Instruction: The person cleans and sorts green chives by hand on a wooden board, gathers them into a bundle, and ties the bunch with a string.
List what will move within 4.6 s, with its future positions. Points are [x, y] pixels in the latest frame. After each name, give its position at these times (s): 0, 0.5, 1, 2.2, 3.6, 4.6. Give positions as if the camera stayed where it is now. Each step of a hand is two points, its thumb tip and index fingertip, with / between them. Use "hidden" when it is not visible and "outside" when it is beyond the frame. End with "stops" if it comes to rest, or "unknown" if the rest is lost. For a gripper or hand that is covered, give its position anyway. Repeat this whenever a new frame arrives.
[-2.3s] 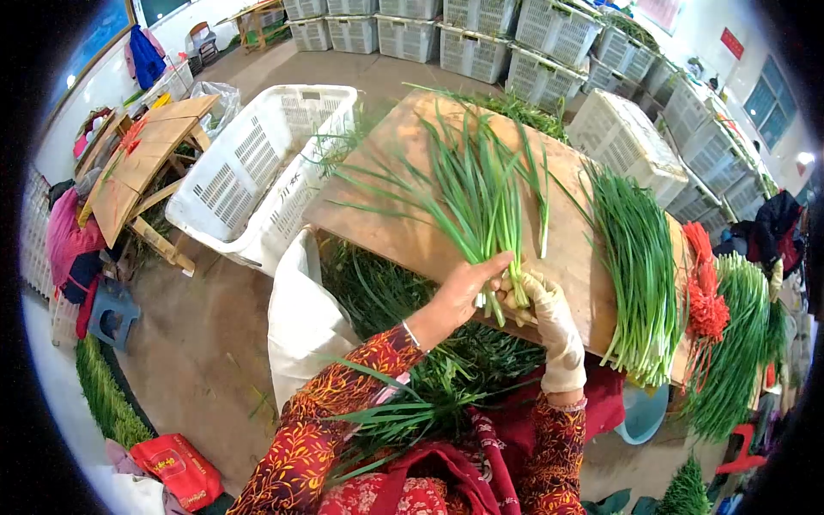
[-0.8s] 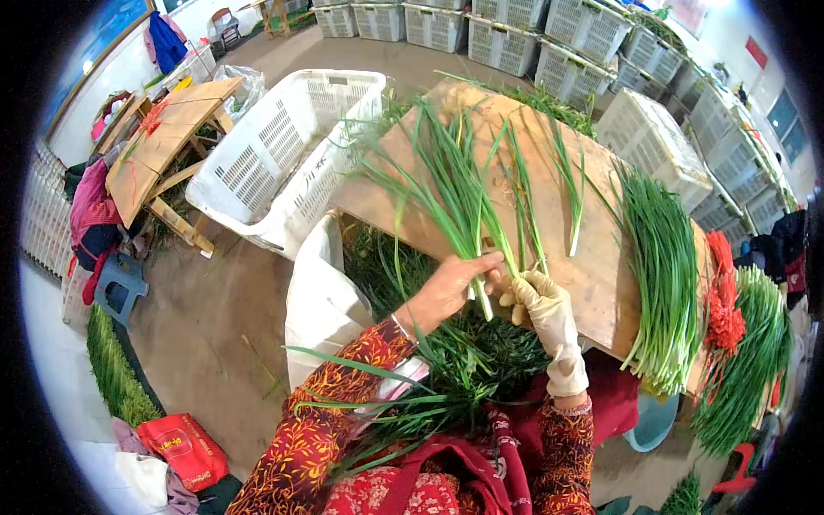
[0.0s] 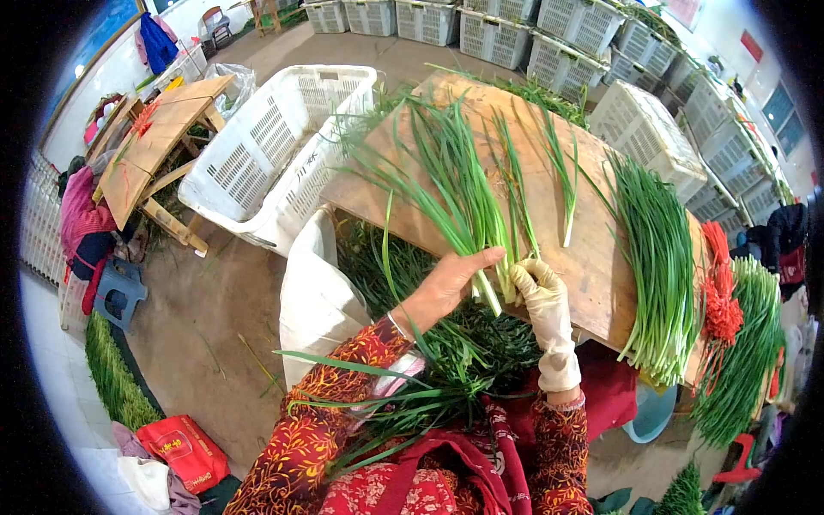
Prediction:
small handful of green chives: [463, 200] [335, 145] [388, 120] [383, 156] [229, 192] [539, 257]
loose chive stalk: [568, 193] [568, 193] [568, 193] [591, 176] hidden hidden
loose chive stalk: [519, 196] [519, 196] [574, 199] [595, 183] hidden hidden
left hand: [498, 253]/[500, 250] [402, 170]/[411, 161] [406, 187]/[397, 175] [434, 179]/[435, 167] [266, 184]/[273, 175] [552, 318]/[561, 307]
right hand: [514, 270]/[509, 273] [521, 308]/[529, 298] [589, 250]/[577, 253] [600, 216]/[592, 218] [566, 180]/[565, 178] [569, 348]/[564, 331]

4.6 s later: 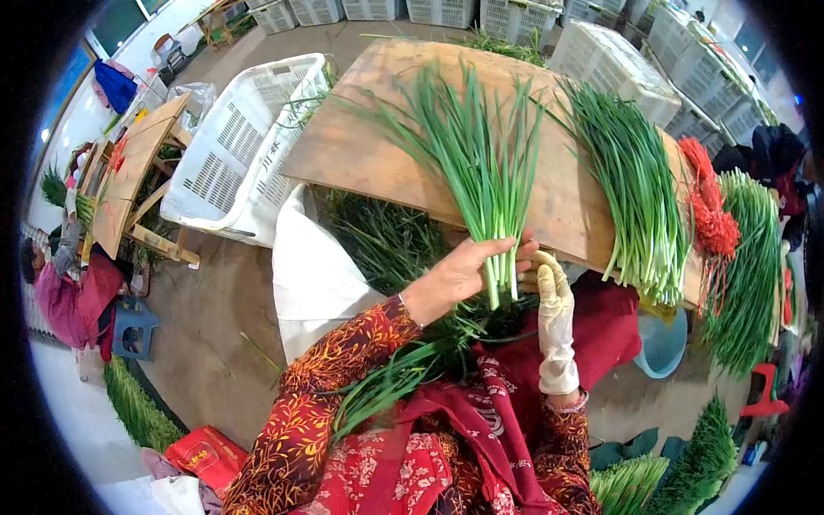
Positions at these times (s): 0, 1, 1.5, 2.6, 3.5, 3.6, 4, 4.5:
left hand: [513, 240]/[523, 229] [552, 254]/[564, 250] [550, 272]/[558, 269] [668, 135]/[639, 124] [677, 232]/[677, 235] [677, 231]/[678, 235] [681, 229]/[680, 235] [652, 191]/[633, 153]
right hand: [540, 270]/[533, 254] [572, 257]/[589, 234] [531, 294]/[550, 273] [665, 273]/[680, 278] [662, 260]/[667, 256] [667, 265]/[669, 265] [635, 351]/[642, 345] [694, 233]/[688, 229]

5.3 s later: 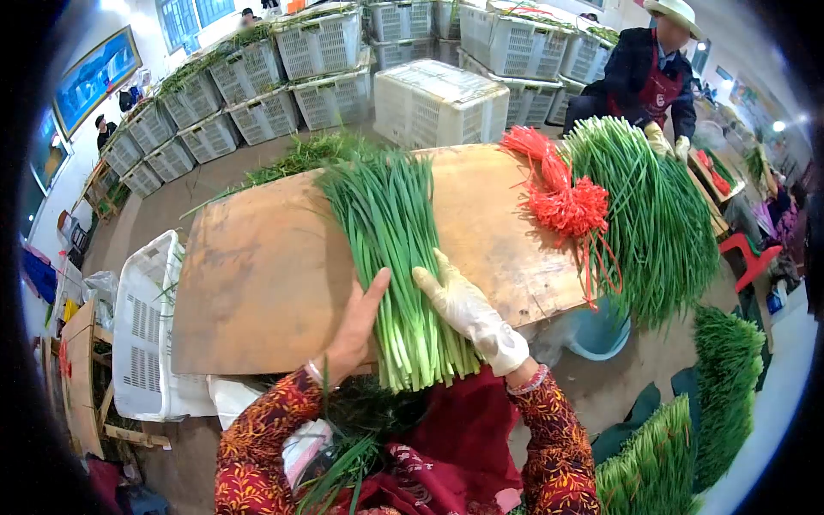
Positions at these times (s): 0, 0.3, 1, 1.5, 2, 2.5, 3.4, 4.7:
large bundle of green chives: [399, 264] [399, 259] [399, 259] [399, 259] [399, 259] [399, 259] [399, 259] [395, 290]
single red string: hidden hidden hidden hidden [579, 238] [492, 399] [398, 488] hidden
left hand: [385, 274]/[379, 263] [343, 262]/[327, 249] [546, 209]/[545, 194] [541, 213]/[534, 203] [581, 247]/[564, 252] [436, 415]/[434, 408] [380, 492]/[388, 485] [350, 334]/[356, 315]
right hand: [417, 273]/[440, 253] [523, 232]/[528, 205] [541, 215]/[542, 209] [539, 218]/[543, 211] [548, 211]/[547, 208] [534, 294]/[540, 260] [412, 493]/[412, 486] [444, 298]/[441, 305]

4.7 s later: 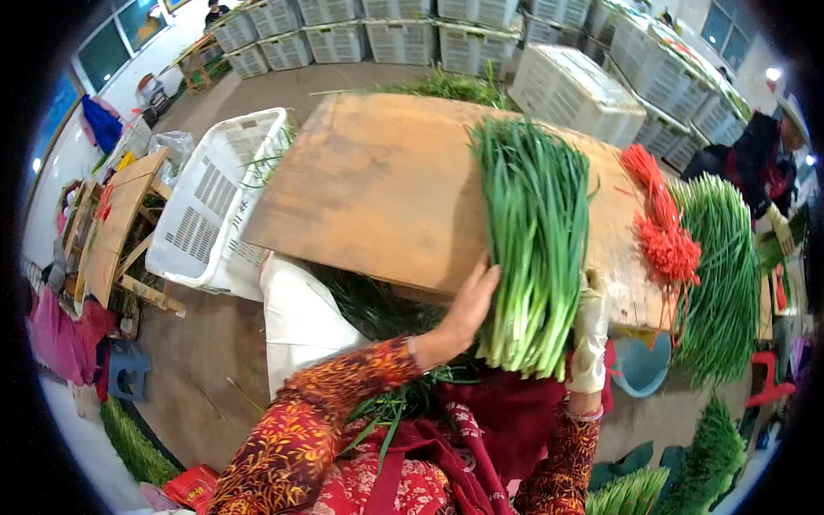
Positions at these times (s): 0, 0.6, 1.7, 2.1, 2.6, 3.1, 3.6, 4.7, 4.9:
large bundle of green chives: [534, 245] [523, 262] [523, 262] [523, 262] [523, 262] [519, 254] [512, 226] [517, 214] [515, 215]
single red string: hidden [595, 338] [492, 315] [451, 304] [587, 311] [505, 229] hidden hidden hidden
left hand: [497, 267]/[497, 252] [412, 278]/[426, 265] [452, 315]/[463, 313] [424, 296]/[437, 296] [435, 254]/[444, 253] [523, 254]/[505, 231] [509, 239]/[488, 208] [505, 265]/[479, 196] [501, 264]/[479, 196]
right hand: [578, 270]/[571, 275] [604, 343]/[598, 347] [567, 349]/[563, 335] [583, 331]/[579, 338] [600, 304]/[596, 315] [551, 240]/[546, 258] [517, 227]/[516, 237] [493, 237]/[496, 238] [487, 231]/[493, 240]

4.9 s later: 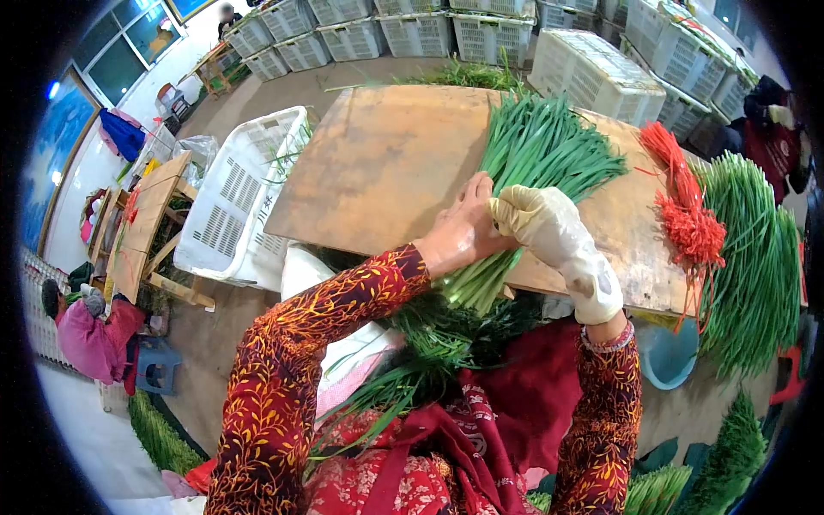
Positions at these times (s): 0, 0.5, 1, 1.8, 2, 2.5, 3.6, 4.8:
large bundle of green chives: [525, 193] [521, 190] [524, 181] [507, 177] [496, 179] [492, 179] [492, 179] [487, 155]
single red string: hidden [492, 215] [494, 204] [492, 179] [494, 182] [492, 186] [491, 185] [485, 181]
left hand: [513, 244]/[488, 176] [522, 238]/[486, 177] [512, 239]/[491, 177] [483, 184]/[478, 173] [456, 162]/[466, 162] [463, 175]/[467, 167] [465, 180]/[464, 145] [448, 133]/[445, 128]
right hand: [492, 208]/[500, 218] [553, 199]/[554, 196] [493, 214]/[501, 207] [485, 179]/[486, 176] [493, 186]/[497, 183] [482, 183]/[487, 181] [478, 183]/[485, 180] [464, 156]/[460, 145]

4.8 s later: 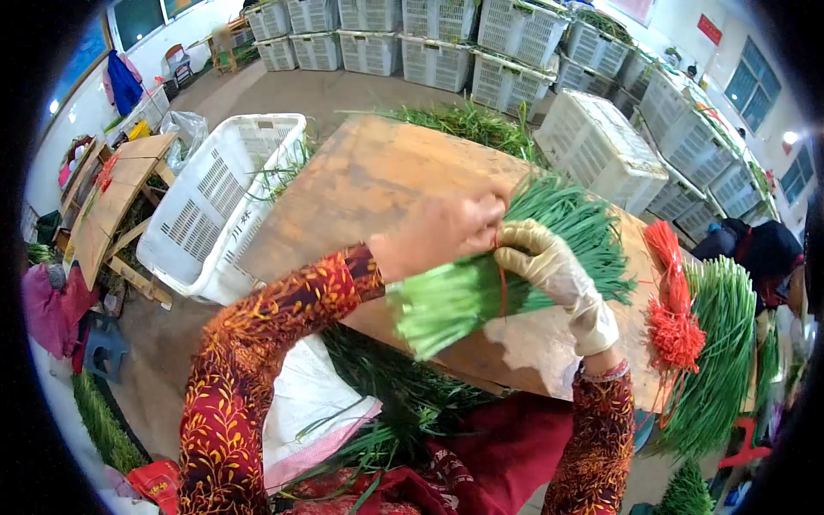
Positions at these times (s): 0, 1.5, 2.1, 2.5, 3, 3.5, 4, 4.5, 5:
large bundle of green chives: [521, 264] [518, 259] [502, 280] [501, 341] [513, 345] [497, 363] [538, 314] [616, 208] [608, 227]
single red string: [502, 277] [475, 263] [519, 356] [519, 356] [519, 356] [490, 416] [520, 382] [542, 305] [537, 301]
left hand: [487, 231]/[485, 224] [476, 293]/[478, 224] [447, 289]/[436, 282] [444, 405]/[461, 396] [500, 398]/[513, 392] [472, 452]/[463, 410] [518, 440]/[499, 366] [542, 341]/[542, 250] [517, 327]/[523, 251]
right hand: [497, 260]/[493, 241] [491, 287]/[497, 279] [506, 340]/[496, 324] [542, 431]/[547, 401] [549, 409]/[520, 393] [509, 460]/[496, 422] [522, 431]/[544, 377] [560, 335]/[565, 310] [553, 331]/[568, 291]

